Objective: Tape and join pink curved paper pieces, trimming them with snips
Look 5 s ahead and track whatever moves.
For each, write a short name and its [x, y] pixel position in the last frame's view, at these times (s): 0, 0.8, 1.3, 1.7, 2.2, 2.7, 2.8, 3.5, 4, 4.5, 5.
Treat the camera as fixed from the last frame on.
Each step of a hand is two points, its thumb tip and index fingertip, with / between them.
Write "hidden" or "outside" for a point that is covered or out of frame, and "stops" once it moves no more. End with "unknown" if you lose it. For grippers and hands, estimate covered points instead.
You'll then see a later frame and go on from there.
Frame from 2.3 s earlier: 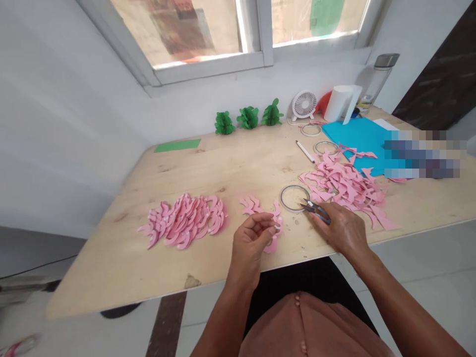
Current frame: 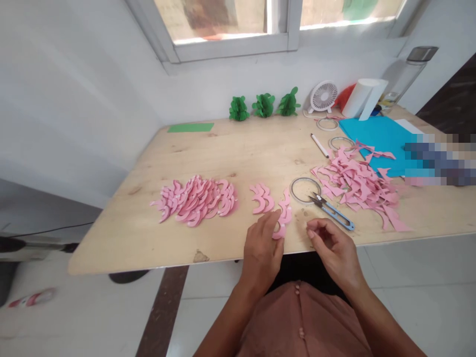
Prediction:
pink curved paper piece: [281, 227] [286, 225] [299, 238] [298, 233] [293, 230] [289, 218] [290, 217] [294, 218] stops
left hand: [278, 239]/[281, 213] [272, 229]/[270, 208] [284, 244]/[285, 228] [288, 242]/[281, 216] [293, 235]/[278, 205] [286, 223]/[273, 198] [287, 222]/[273, 198] [288, 225]/[281, 199] [287, 228]/[282, 200] stops
right hand: [311, 231]/[308, 229] [309, 230]/[308, 224] [308, 225]/[324, 202] [305, 223]/[320, 198] [297, 220]/[310, 189] [307, 223]/[303, 222] [301, 228]/[297, 230] [297, 227]/[294, 229] [297, 227]/[294, 233] [299, 229]/[295, 234] [297, 229]/[295, 238]

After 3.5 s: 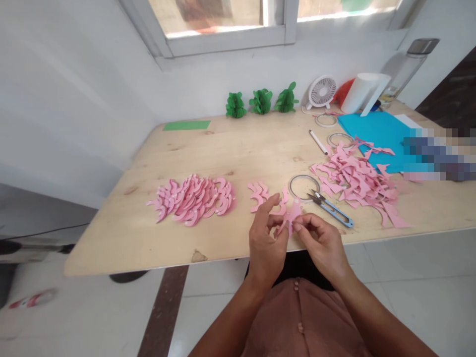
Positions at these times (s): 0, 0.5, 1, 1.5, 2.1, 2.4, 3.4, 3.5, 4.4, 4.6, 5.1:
pink curved paper piece: [292, 216] [292, 218] [293, 218] [292, 220] [291, 219] [292, 218] [289, 226] [290, 226] [222, 192] [223, 192] [225, 196]
left hand: [287, 224]/[280, 197] [286, 227]/[280, 199] [288, 230]/[282, 199] [288, 230]/[281, 201] [286, 227]/[276, 199] [288, 227]/[280, 201] [288, 223]/[271, 198] [285, 223]/[270, 199] [215, 199]/[219, 177] [216, 198]/[220, 178] [257, 209]/[262, 185]
right hand: [296, 225]/[293, 227] [296, 226]/[293, 232] [297, 228]/[294, 232] [296, 227]/[294, 237] [298, 229]/[293, 230] [293, 229]/[295, 232] [296, 226]/[294, 237] [292, 227]/[292, 236] [276, 227]/[274, 224] [278, 227]/[275, 224] [287, 225]/[283, 224]

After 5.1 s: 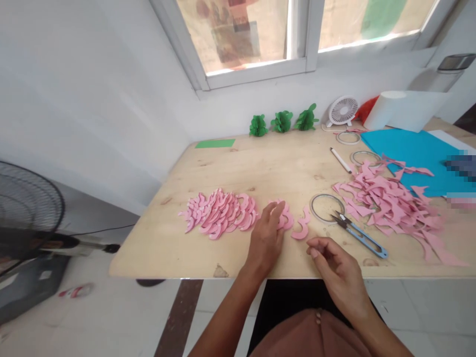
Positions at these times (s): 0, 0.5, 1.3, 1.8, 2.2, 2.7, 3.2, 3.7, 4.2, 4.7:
pink curved paper piece: [280, 216] [288, 225] [298, 237] [304, 246] [301, 252] [310, 266] [321, 265] stops
pink curved paper piece: [289, 218] [299, 227] [309, 219] [318, 221] stops
left hand: [279, 228]/[285, 204] [282, 234]/[267, 206] [299, 252]/[286, 220] [298, 248]/[284, 220] [303, 243]/[288, 218] [315, 251]/[297, 219] [321, 260]/[306, 221] stops
right hand: [311, 249]/[307, 247] [310, 243]/[304, 241] [306, 240]/[305, 229] [311, 248]/[309, 232] [312, 259]/[309, 241] [325, 249]/[321, 236] [321, 238]/[315, 235] [322, 237]/[318, 237] [323, 242]/[322, 247] [325, 242]/[322, 240]

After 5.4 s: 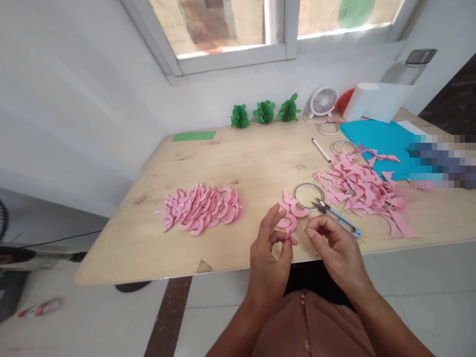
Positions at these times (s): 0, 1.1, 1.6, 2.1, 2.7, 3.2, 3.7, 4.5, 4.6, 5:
left hand: [289, 241]/[278, 207] [295, 231]/[292, 234] [292, 231]/[292, 229] [295, 232]/[293, 233] [294, 231]/[291, 232] [292, 233]/[291, 233] [290, 233]/[289, 231] [290, 228]/[295, 234] [297, 232]/[295, 236] [297, 235]/[294, 236]
right hand: [306, 231]/[307, 234] [297, 229]/[299, 219] [297, 231]/[293, 232] [298, 231]/[293, 235] [299, 231]/[292, 230] [299, 233]/[292, 231] [300, 234]/[295, 227] [297, 228]/[300, 236] stops

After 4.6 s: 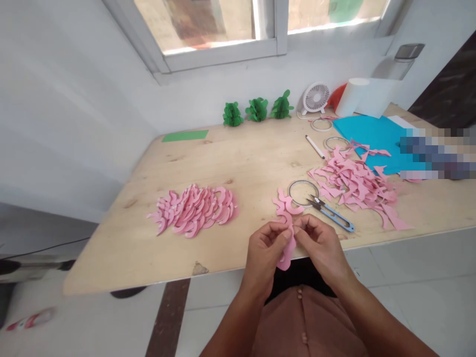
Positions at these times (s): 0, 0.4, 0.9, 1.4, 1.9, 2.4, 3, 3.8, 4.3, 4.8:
left hand: [292, 230]/[290, 233] [292, 232]/[290, 234] [280, 229]/[281, 218] [293, 237]/[293, 244] stops
right hand: [292, 226]/[295, 234] [293, 226]/[295, 235] [298, 225]/[300, 235] [321, 207]/[316, 207] [324, 203]/[320, 204] [323, 203]/[319, 202] [323, 204]/[320, 204] [321, 200]/[319, 201] stops

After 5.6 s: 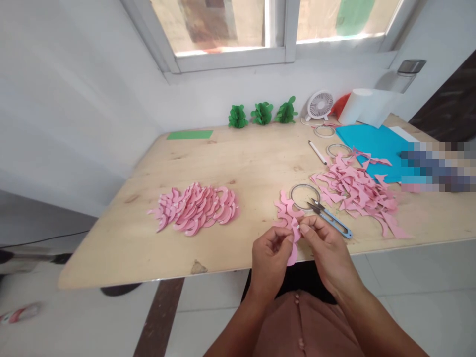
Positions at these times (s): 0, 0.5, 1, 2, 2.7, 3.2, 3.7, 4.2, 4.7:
left hand: [294, 237]/[295, 242] [300, 236]/[299, 240] [298, 233]/[298, 240] [303, 234]/[299, 237] stops

